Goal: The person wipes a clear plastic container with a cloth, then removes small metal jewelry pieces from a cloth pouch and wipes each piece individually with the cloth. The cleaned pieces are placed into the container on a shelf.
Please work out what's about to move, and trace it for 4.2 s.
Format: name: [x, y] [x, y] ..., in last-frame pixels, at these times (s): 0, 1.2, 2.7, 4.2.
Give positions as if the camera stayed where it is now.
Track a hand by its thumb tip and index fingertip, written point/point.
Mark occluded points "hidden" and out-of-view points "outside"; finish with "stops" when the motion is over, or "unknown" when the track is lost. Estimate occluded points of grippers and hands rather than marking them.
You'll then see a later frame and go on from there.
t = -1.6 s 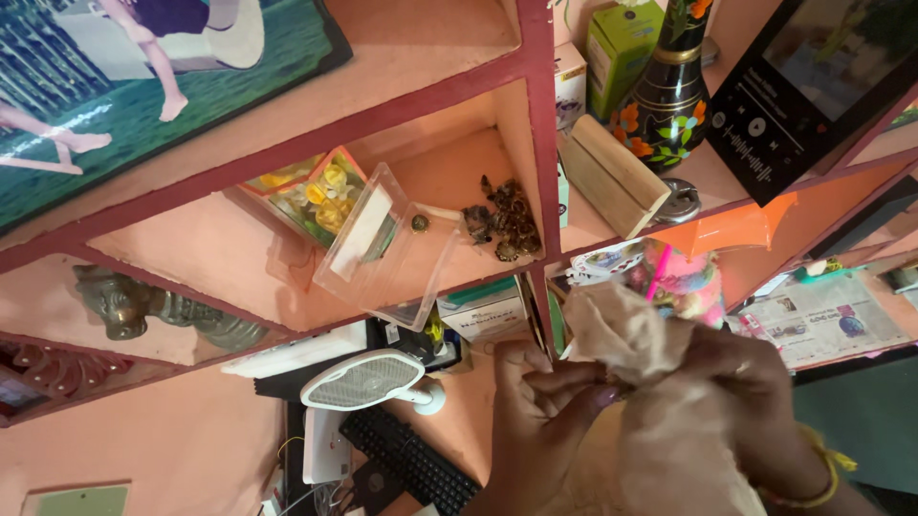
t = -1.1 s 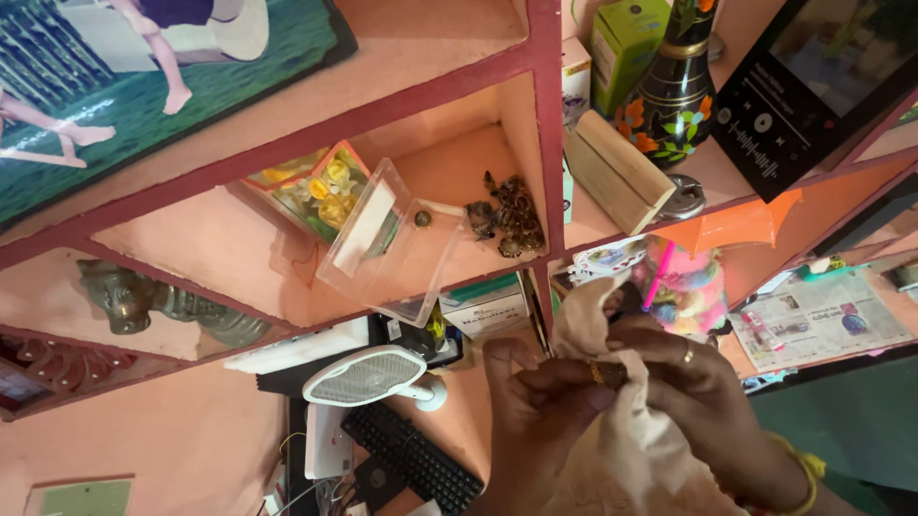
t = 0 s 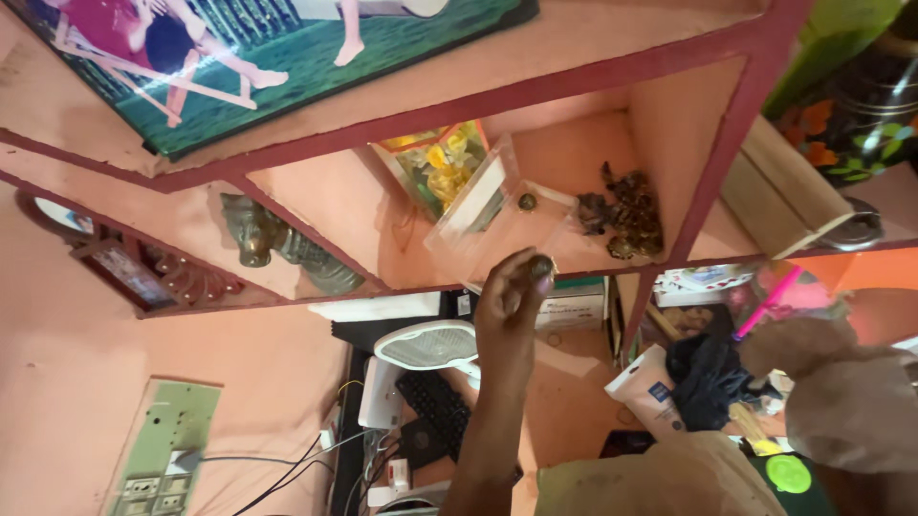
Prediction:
beige wiping cloth: [849, 394] [768, 398] [650, 443] [694, 371]
small round metal earring: [541, 268] hidden [528, 219] [528, 219]
left hand: [544, 284]/[533, 258] [522, 228]/[521, 208] [629, 251]/[616, 241] [692, 375]/[690, 362]
right hand: [792, 387]/[803, 372] [754, 387]/[775, 367] [673, 436]/[664, 414] [696, 403]/[710, 394]

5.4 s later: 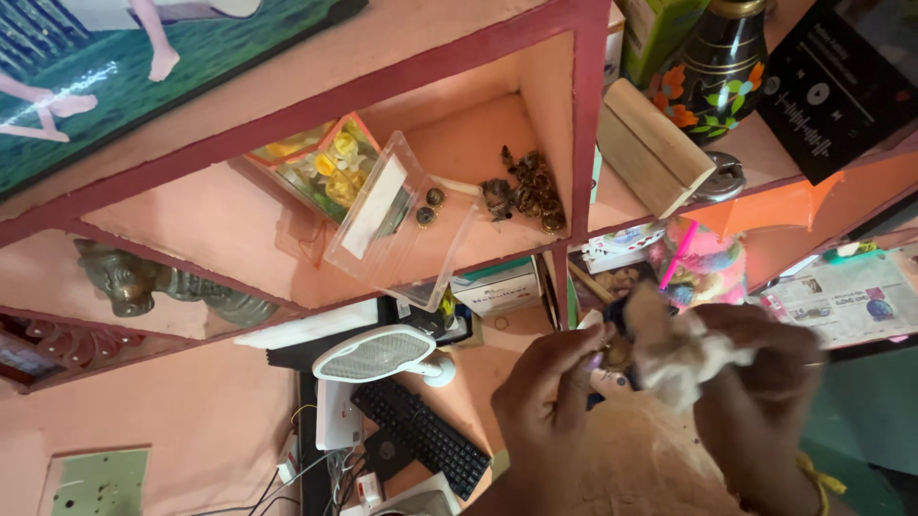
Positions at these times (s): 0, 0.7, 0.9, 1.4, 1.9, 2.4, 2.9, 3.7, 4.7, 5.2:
beige wiping cloth: [671, 351] [625, 411] [636, 408] [629, 411] [641, 375] [633, 389] [656, 368] [684, 359] [695, 341] [608, 388]
gold beaded bell earring: hidden hidden hidden hidden hidden hidden hidden [633, 374] [617, 377] [608, 361]
left hand: [592, 349]/[595, 327] [627, 382]/[638, 359] [624, 379]/[628, 356] [619, 370]/[609, 362] [611, 364]/[607, 354] [610, 359]/[598, 349] [658, 390]/[614, 349] [621, 371]/[605, 347] [604, 370]/[599, 346] [598, 364]/[589, 344]
right hand: [687, 362]/[708, 339] [651, 393]/[633, 344] [643, 379]/[620, 350] [644, 386]/[622, 364] [680, 387]/[678, 381] [652, 371]/[656, 343] [654, 353]/[645, 346] [689, 360]/[690, 328] [733, 316]/[748, 309] [614, 379]/[634, 369]

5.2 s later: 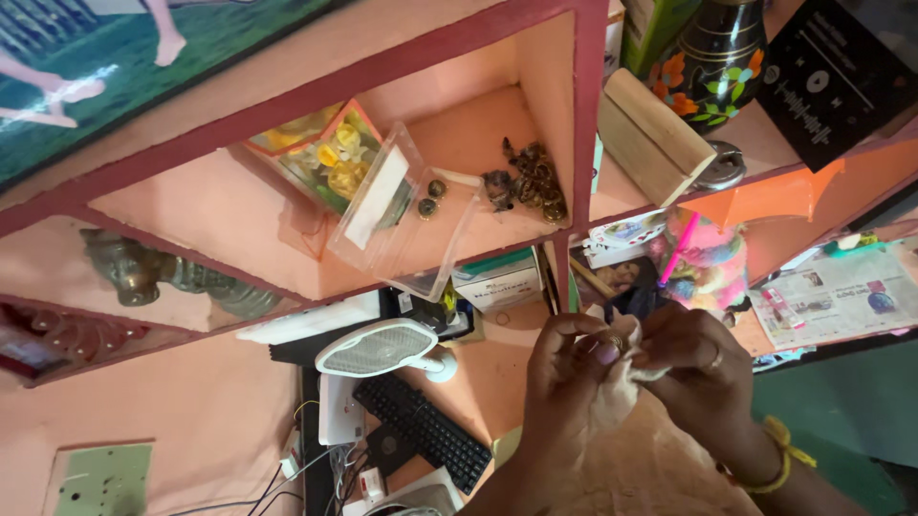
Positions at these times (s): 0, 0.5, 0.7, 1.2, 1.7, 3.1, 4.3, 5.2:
beige wiping cloth: [620, 376] [658, 362] [655, 371] [656, 367] [651, 364] [639, 373] [629, 311] [648, 358]
gold beaded bell earring: [620, 348] [450, 255] [441, 241] [423, 231] stops
gold beaded bell earring: hidden hidden hidden hidden hidden hidden [592, 272] [596, 345]
left hand: [610, 352]/[601, 333] [447, 254]/[434, 254] [434, 238]/[422, 241] [417, 224]/[411, 226] [402, 220]/[400, 212] [430, 213]/[425, 209] [578, 290]/[575, 266] [621, 361]/[589, 342]
right hand: [626, 367]/[646, 357] [679, 362]/[683, 327] [669, 370]/[673, 338] [672, 362]/[676, 336] [663, 365]/[669, 336] [651, 366]/[658, 344] [631, 315]/[636, 282] [653, 333]/[636, 328]

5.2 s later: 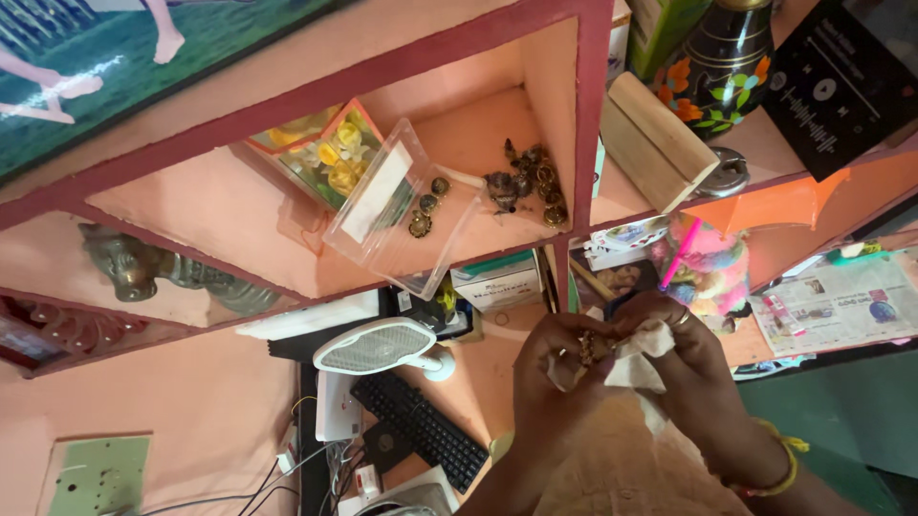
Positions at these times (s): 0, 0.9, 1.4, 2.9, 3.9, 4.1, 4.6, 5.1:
beige wiping cloth: [638, 361] [624, 349] [637, 342] [615, 358] [636, 366] [636, 365] [644, 385] [659, 390]
gold beaded bell earring: [587, 348] hidden hidden hidden [653, 352] [636, 346] [640, 353] [629, 359]
left hand: [612, 364]/[580, 345] [602, 351]/[591, 318] [613, 349]/[611, 329] [598, 353]/[601, 333] [639, 365]/[634, 352] [625, 353]/[619, 340] [626, 357]/[621, 347] [619, 351]/[613, 343]
right hand: [643, 336]/[626, 331] [650, 344]/[652, 322] [620, 331]/[620, 320] [615, 363]/[620, 342] [639, 383]/[605, 336] [625, 367]/[611, 339] [634, 370]/[628, 344] [651, 349]/[635, 347]

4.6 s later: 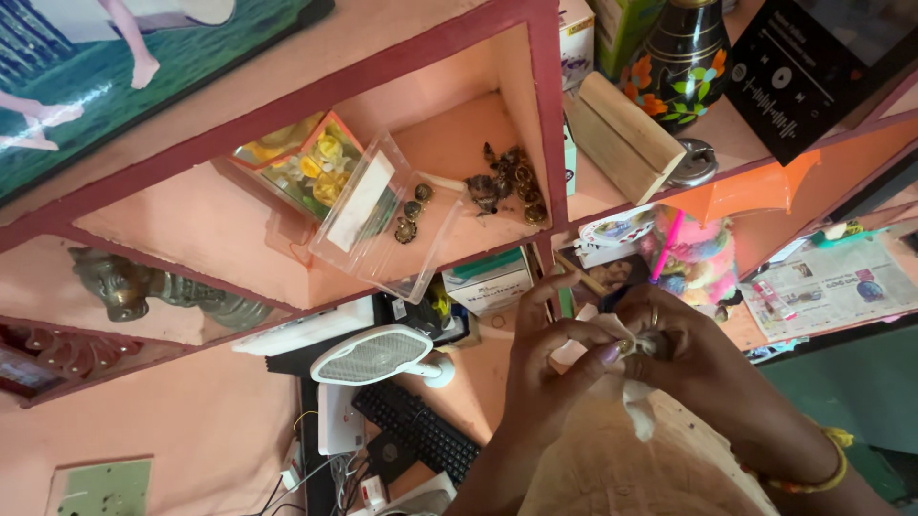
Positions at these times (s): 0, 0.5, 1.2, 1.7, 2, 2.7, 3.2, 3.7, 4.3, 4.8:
beige wiping cloth: [634, 380] [650, 384] [637, 380] [656, 333] [628, 353] [659, 340] [659, 359] [659, 361] [650, 369] [657, 366]
gold beaded bell earring: [628, 348] [619, 355] [612, 385] [621, 365] [618, 369] [430, 284] [387, 247] [381, 251] [388, 256] [385, 259]
left hand: [613, 353]/[607, 343] [606, 348]/[600, 339] [617, 369]/[613, 360] [613, 363]/[607, 354] [614, 358]/[610, 344] [435, 292]/[425, 281] [377, 244]/[374, 242] [364, 245]/[361, 245] [369, 246]/[363, 248] [390, 242]/[383, 242]
right hand: [624, 365]/[617, 340] [640, 344]/[625, 342] [645, 338]/[636, 336] [664, 323]/[654, 313] [627, 363]/[623, 349] [689, 281]/[688, 291] [693, 313]/[690, 300] [689, 316]/[686, 315] [678, 318]/[675, 318] [680, 322]/[674, 313]

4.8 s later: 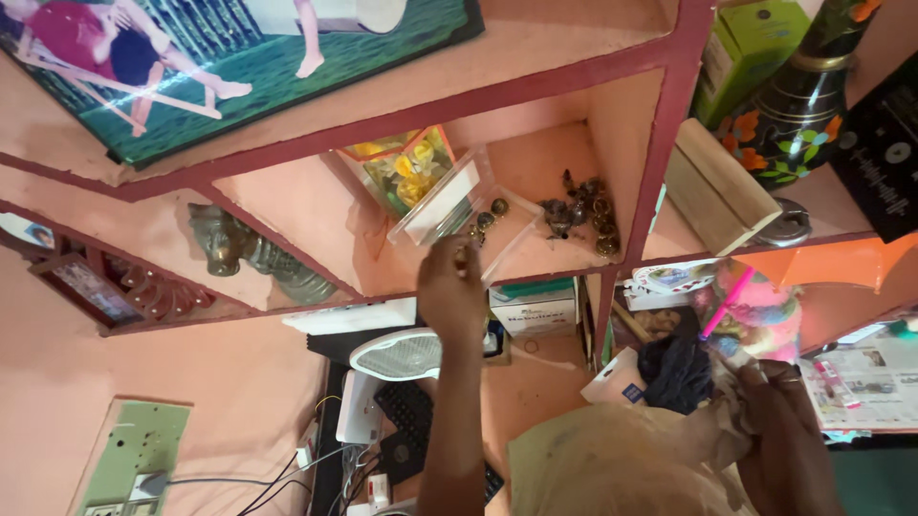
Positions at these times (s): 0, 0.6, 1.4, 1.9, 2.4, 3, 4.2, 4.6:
beige wiping cloth: [721, 419] [727, 426] [725, 418] [701, 350] [734, 378] [778, 378] [693, 422] [739, 384]
large gold dome earring: hidden hidden [632, 277] [690, 388] [703, 391] [717, 393] hidden [682, 359]
left hand: [473, 247]/[466, 246] [616, 247]/[599, 240] [629, 278]/[621, 268] [668, 355]/[703, 343] [692, 364]/[696, 360] [705, 382]/[700, 368] [680, 401]/[690, 380] [667, 372]/[662, 358]
right hand: [754, 378]/[748, 368] [764, 386]/[757, 372] [757, 381]/[745, 371] [741, 389]/[718, 362] [726, 376]/[724, 360] [821, 343]/[834, 341] [715, 374]/[702, 373] [796, 363]/[794, 349]

